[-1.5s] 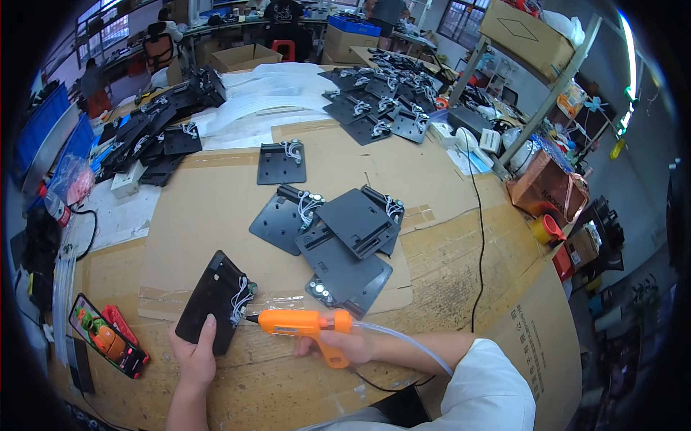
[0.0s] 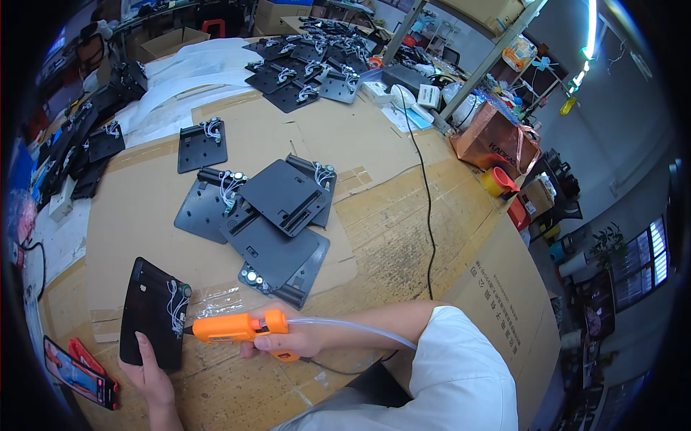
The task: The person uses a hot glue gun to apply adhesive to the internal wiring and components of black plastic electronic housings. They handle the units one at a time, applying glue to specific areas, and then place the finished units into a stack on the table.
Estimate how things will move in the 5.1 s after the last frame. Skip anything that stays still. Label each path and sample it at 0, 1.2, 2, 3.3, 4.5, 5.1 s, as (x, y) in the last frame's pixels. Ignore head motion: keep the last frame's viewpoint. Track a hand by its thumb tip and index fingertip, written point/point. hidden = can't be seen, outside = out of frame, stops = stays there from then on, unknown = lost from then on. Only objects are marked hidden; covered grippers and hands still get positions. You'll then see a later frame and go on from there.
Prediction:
orange hot glue gun: (244, 328) (256, 326) (258, 323) (271, 294) (267, 288) (266, 289)
left hand: (137, 333)/(141, 316) (158, 326)/(153, 311) (151, 321)/(155, 311) (144, 309)/(132, 295) (107, 316)/(68, 299) (108, 314)/(72, 293)
right hand: (253, 344)/(244, 343) (262, 348)/(256, 337) (266, 345)/(266, 342) (286, 308)/(277, 314) (284, 301)/(276, 307) (283, 303)/(275, 307)

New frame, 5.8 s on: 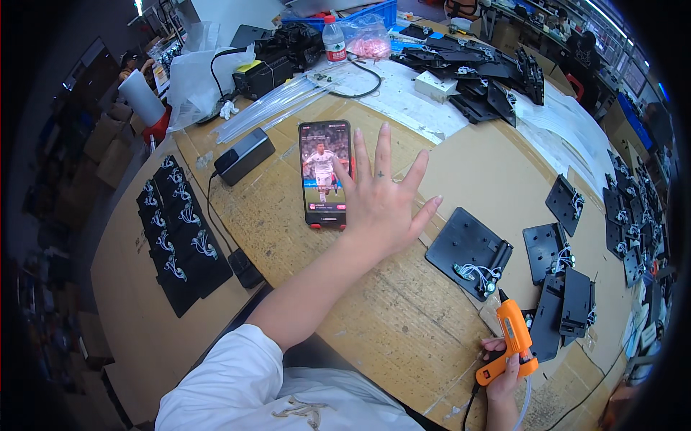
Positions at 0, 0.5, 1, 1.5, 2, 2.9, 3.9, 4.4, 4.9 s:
orange hot glue gun: (515, 334) (515, 333) (515, 333) (514, 332) (515, 333) (513, 336) (501, 339) (517, 336) (515, 333)
left hand: (433, 200)/(424, 154) (435, 202)/(426, 154) (434, 207)/(424, 160) (429, 213)/(418, 167) (446, 223)/(443, 196) (440, 284)/(479, 216) (453, 286)/(491, 250) (449, 283)/(488, 245) (442, 281)/(485, 252)
right hand: (516, 353)/(500, 344) (516, 353)/(500, 343) (515, 354)/(499, 345) (511, 353)/(502, 341) (516, 354)/(500, 345) (510, 356)/(493, 347) (497, 360)/(484, 345) (518, 357)/(492, 348) (521, 348)/(496, 340)

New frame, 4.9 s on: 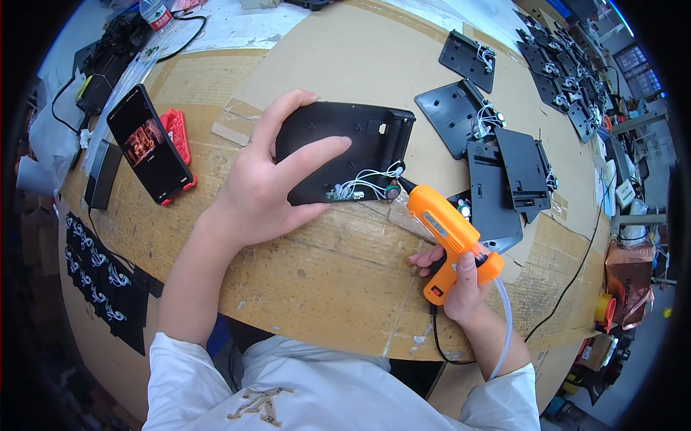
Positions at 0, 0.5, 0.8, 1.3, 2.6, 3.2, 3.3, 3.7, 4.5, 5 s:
left hand: (320, 199)/(347, 142) (321, 201)/(346, 145) (320, 203)/(343, 144) (320, 203)/(342, 143) (326, 213)/(317, 117) (325, 216)/(317, 118) (324, 216)/(318, 118) (324, 214)/(318, 118) (321, 213)/(317, 118) (318, 211)/(335, 136)
right hand: (467, 252)/(431, 246) (474, 249)/(436, 245) (473, 250)/(437, 243) (460, 248)/(436, 228) (484, 249)/(438, 242) (477, 252)/(437, 239) (474, 252)/(437, 236) (476, 256)/(437, 238) (470, 254)/(435, 242) (471, 256)/(432, 247)

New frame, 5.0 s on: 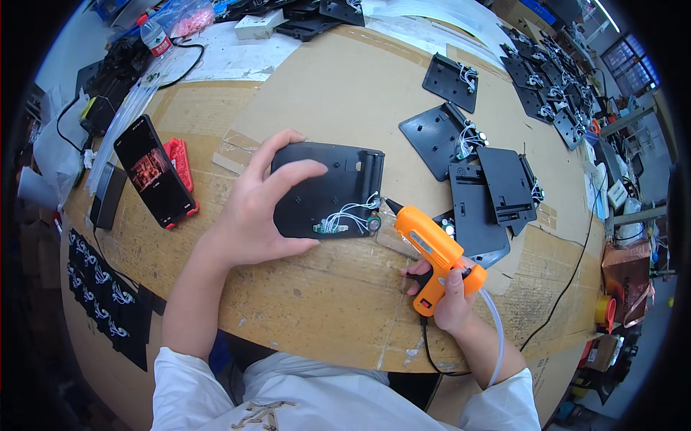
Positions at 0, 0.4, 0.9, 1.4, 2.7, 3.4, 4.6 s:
orange hot glue gun: (437, 247) (438, 240) (465, 225) (467, 218) (460, 219) (459, 217) (439, 230)
black plastic housing with white wires: (328, 191) (337, 202) (126, 176) (136, 372) (158, 337) (149, 318) (149, 318)
left hand: (310, 236)/(322, 168) (317, 247)/(333, 202) (155, 271)/(70, 226) (151, 366)/(143, 386) (186, 354)/(167, 349) (189, 352)/(174, 343) unknown
right hand: (454, 271)/(419, 265) (440, 263)/(423, 248) (471, 236)/(451, 225) (474, 229)/(456, 223) (468, 227)/(451, 225) (466, 226)/(450, 221) (442, 248)/(428, 232)

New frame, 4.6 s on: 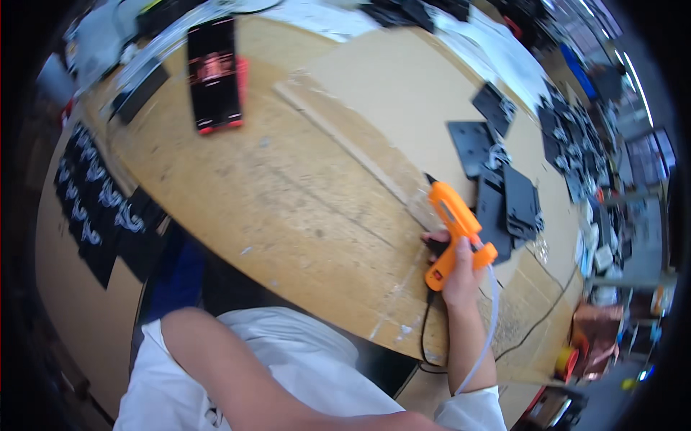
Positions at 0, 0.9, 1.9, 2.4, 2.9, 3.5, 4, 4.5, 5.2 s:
orange hot glue gun: (459, 221) hidden (437, 221) (439, 244) (414, 259) (415, 261) (410, 262) (419, 253) (441, 240)
black plastic housing with white wires: (521, 200) (521, 200) (412, 131) (360, 171) (367, 172) (368, 169) (360, 165) (354, 164) (331, 175)
left hand: outside (543, 298)/(586, 259) (387, 33)/(465, 79) (404, 132)/(408, 163) (411, 129)/(393, 169) (411, 129)/(396, 167) (400, 124)/(408, 159) (379, 127)/(416, 162) (386, 133)/(389, 191)
right hand: (459, 236)/(447, 221) (423, 231)/(423, 236) (424, 236)/(427, 229) (452, 271)/(418, 257) (402, 294)/(410, 276) (404, 290)/(415, 285) (401, 291)/(413, 287) (423, 278)/(406, 275) (476, 272)/(420, 260)

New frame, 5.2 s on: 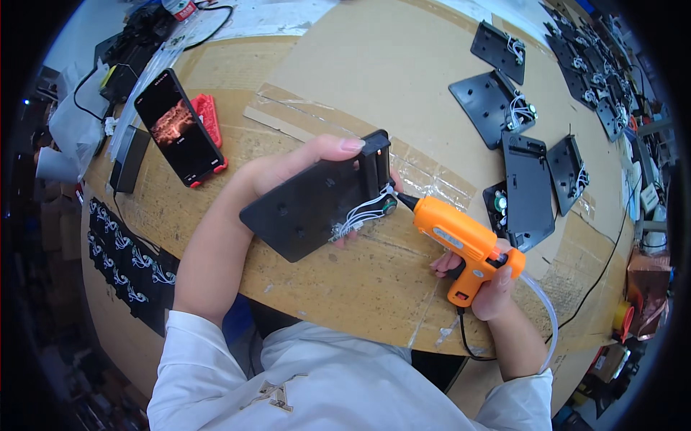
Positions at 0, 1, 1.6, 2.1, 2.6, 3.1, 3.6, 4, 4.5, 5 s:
orange hot glue gun: (465, 237) (461, 232) (459, 238) (461, 232) (460, 235) (454, 255) (451, 249) (454, 244) (455, 238) (457, 238)
black plastic housing with white wires: (322, 199) (321, 195) (322, 194) (322, 194) (322, 193) (321, 196) (330, 185) (322, 186) (316, 190) (316, 191)
left hand: (360, 143)/(396, 191) (355, 141)/(394, 191) (353, 137)/(400, 184) (352, 140)/(394, 185) (351, 137)/(399, 185) (298, 173)/(385, 197) (327, 137)/(385, 189) (337, 122)/(392, 182) (343, 123)/(394, 184) (347, 130)/(394, 183)
right hand: (507, 275)/(447, 259) (501, 268)/(442, 251) (503, 272)/(444, 257) (501, 267)/(441, 252) (494, 271)/(441, 252) (509, 296)/(439, 271) (500, 289)/(438, 266) (499, 284)/(440, 260) (503, 281)/(443, 253) (501, 286)/(443, 255)

